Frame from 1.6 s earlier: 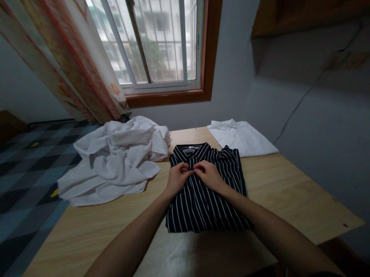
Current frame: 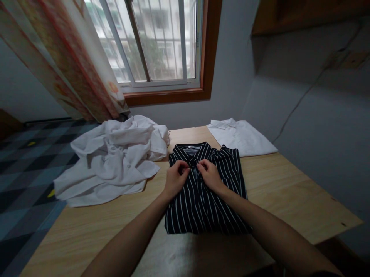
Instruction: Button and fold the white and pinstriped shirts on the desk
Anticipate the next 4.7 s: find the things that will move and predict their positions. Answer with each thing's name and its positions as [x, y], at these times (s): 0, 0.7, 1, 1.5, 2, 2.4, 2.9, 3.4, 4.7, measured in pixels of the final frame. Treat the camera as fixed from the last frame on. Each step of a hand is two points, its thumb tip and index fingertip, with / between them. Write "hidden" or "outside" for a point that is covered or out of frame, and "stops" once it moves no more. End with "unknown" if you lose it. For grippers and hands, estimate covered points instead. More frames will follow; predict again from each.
black pinstriped shirt: [205, 192] [205, 183] [204, 178] [204, 179] [204, 179] [204, 179] [204, 179] [203, 180] [203, 166]
left hand: [188, 168]/[188, 168] [195, 177]/[196, 179] [190, 169]/[189, 171] [193, 172]/[191, 173] [193, 171]/[192, 172] [195, 171]/[194, 173] [195, 172]/[194, 169] [189, 166]/[186, 166] [193, 177]/[195, 173]
right hand: [198, 164]/[198, 167] [208, 154]/[208, 155] [194, 177]/[194, 177] [194, 170]/[194, 171] [195, 171]/[195, 173] [196, 171]/[196, 173] [195, 169]/[195, 173] [197, 164]/[199, 169] [196, 180]/[195, 182]

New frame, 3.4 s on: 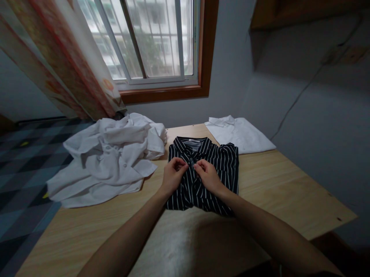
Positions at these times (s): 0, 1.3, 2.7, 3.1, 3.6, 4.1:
black pinstriped shirt: [201, 178] [201, 164] stops
left hand: [187, 165]/[184, 165] [191, 176]/[193, 171] [194, 170]/[192, 172] [195, 168]/[193, 171] [191, 166]/[193, 166] [192, 168]/[194, 168]
right hand: [195, 163]/[197, 168] [193, 178]/[193, 181] [197, 170]/[196, 174] [197, 170]/[196, 173] [196, 167]/[195, 170] [197, 167]/[196, 170]

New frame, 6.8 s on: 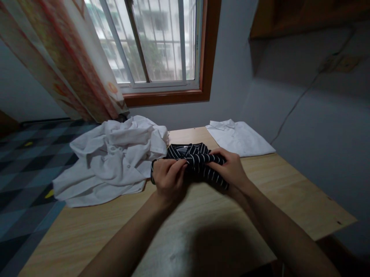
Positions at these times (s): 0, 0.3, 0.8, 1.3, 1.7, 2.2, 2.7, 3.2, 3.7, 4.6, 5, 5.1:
black pinstriped shirt: [197, 164] [199, 170] [198, 174] [198, 174] [198, 173] [199, 173] [198, 171] [199, 164] [199, 160] stops
left hand: [181, 164]/[183, 160] [179, 161]/[184, 156] [196, 178]/[197, 174] [196, 165]/[196, 167] [195, 161]/[196, 164] [198, 161]/[200, 163] [190, 158]/[191, 158] [205, 172]/[204, 175] [200, 162]/[199, 162] [200, 163]/[199, 163] [201, 164]/[203, 166] [201, 164]/[203, 166]
right hand: [207, 161]/[207, 157] [209, 154]/[209, 153] [199, 163]/[199, 163] [200, 165]/[200, 167] [200, 163]/[200, 165] [201, 162]/[200, 164] [209, 154]/[208, 159] [219, 148]/[218, 152] [204, 163]/[202, 162] [203, 163]/[203, 164] stops

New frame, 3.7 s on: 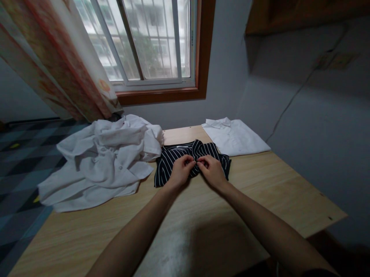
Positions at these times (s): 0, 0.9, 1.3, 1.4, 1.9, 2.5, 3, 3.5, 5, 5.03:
black pinstriped shirt: [194, 160] [194, 160] [194, 158] [194, 158] [190, 159] [187, 158] [193, 181] [193, 184] stops
left hand: [195, 162]/[194, 162] [195, 163]/[195, 163] [196, 164]/[198, 166] [196, 164]/[198, 166] [183, 157]/[183, 158] [173, 172]/[177, 164] [172, 163]/[172, 158] [198, 170]/[199, 170] [195, 163]/[195, 163] [191, 161]/[192, 162]
right hand: [199, 163]/[197, 162] [198, 163]/[199, 164] [199, 164]/[198, 166] [199, 164]/[198, 166] [214, 149]/[213, 154] [211, 168]/[208, 163] [218, 154]/[222, 150] [203, 166]/[203, 166] [215, 156]/[213, 160] [219, 154]/[217, 158]

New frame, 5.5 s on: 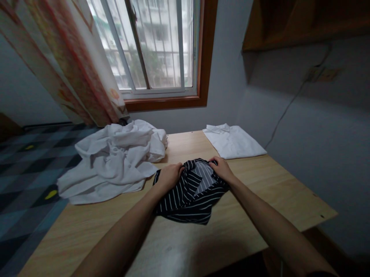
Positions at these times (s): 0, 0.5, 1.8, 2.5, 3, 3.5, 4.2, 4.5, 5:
black pinstriped shirt: [192, 190] [202, 149] [198, 172] [194, 191] [127, 137] [133, 155] [127, 158] stops
folded white shirt: [234, 142] [234, 142] [234, 142] [234, 142] [234, 142] [233, 140] [216, 167] [212, 179] [210, 193]
left hand: [182, 167]/[180, 170] [172, 138]/[172, 145] [130, 143]/[133, 148] [187, 175]/[189, 160] [114, 117]/[99, 102] [122, 145]/[114, 135] [197, 169]/[195, 163] [200, 181]/[200, 170] [196, 186]/[194, 184]
right hand: [211, 162]/[209, 162] [240, 136]/[236, 136] [265, 145]/[264, 146] [198, 179]/[190, 167] [164, 143]/[161, 125] [222, 156]/[229, 150] [196, 196]/[195, 194] [204, 159]/[201, 156] [199, 166]/[198, 164]

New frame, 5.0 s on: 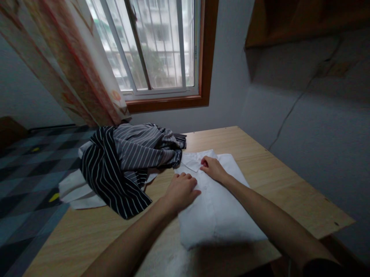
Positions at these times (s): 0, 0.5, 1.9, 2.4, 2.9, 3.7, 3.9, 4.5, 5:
folded white shirt: [214, 199] [213, 200] [213, 199] [213, 201] [213, 200] [212, 200] [213, 200] [212, 175] [213, 176]
left hand: [199, 190]/[197, 187] [197, 166]/[198, 166] [200, 162]/[198, 163] [202, 165]/[202, 166] unknown
right hand: [202, 168]/[201, 166] [202, 167]/[201, 167] [204, 164]/[201, 164] [202, 166]/[203, 167] [203, 165]/[203, 167] [203, 165]/[205, 170] [206, 160]/[209, 166] [210, 147]/[208, 143] [206, 169]/[205, 170]

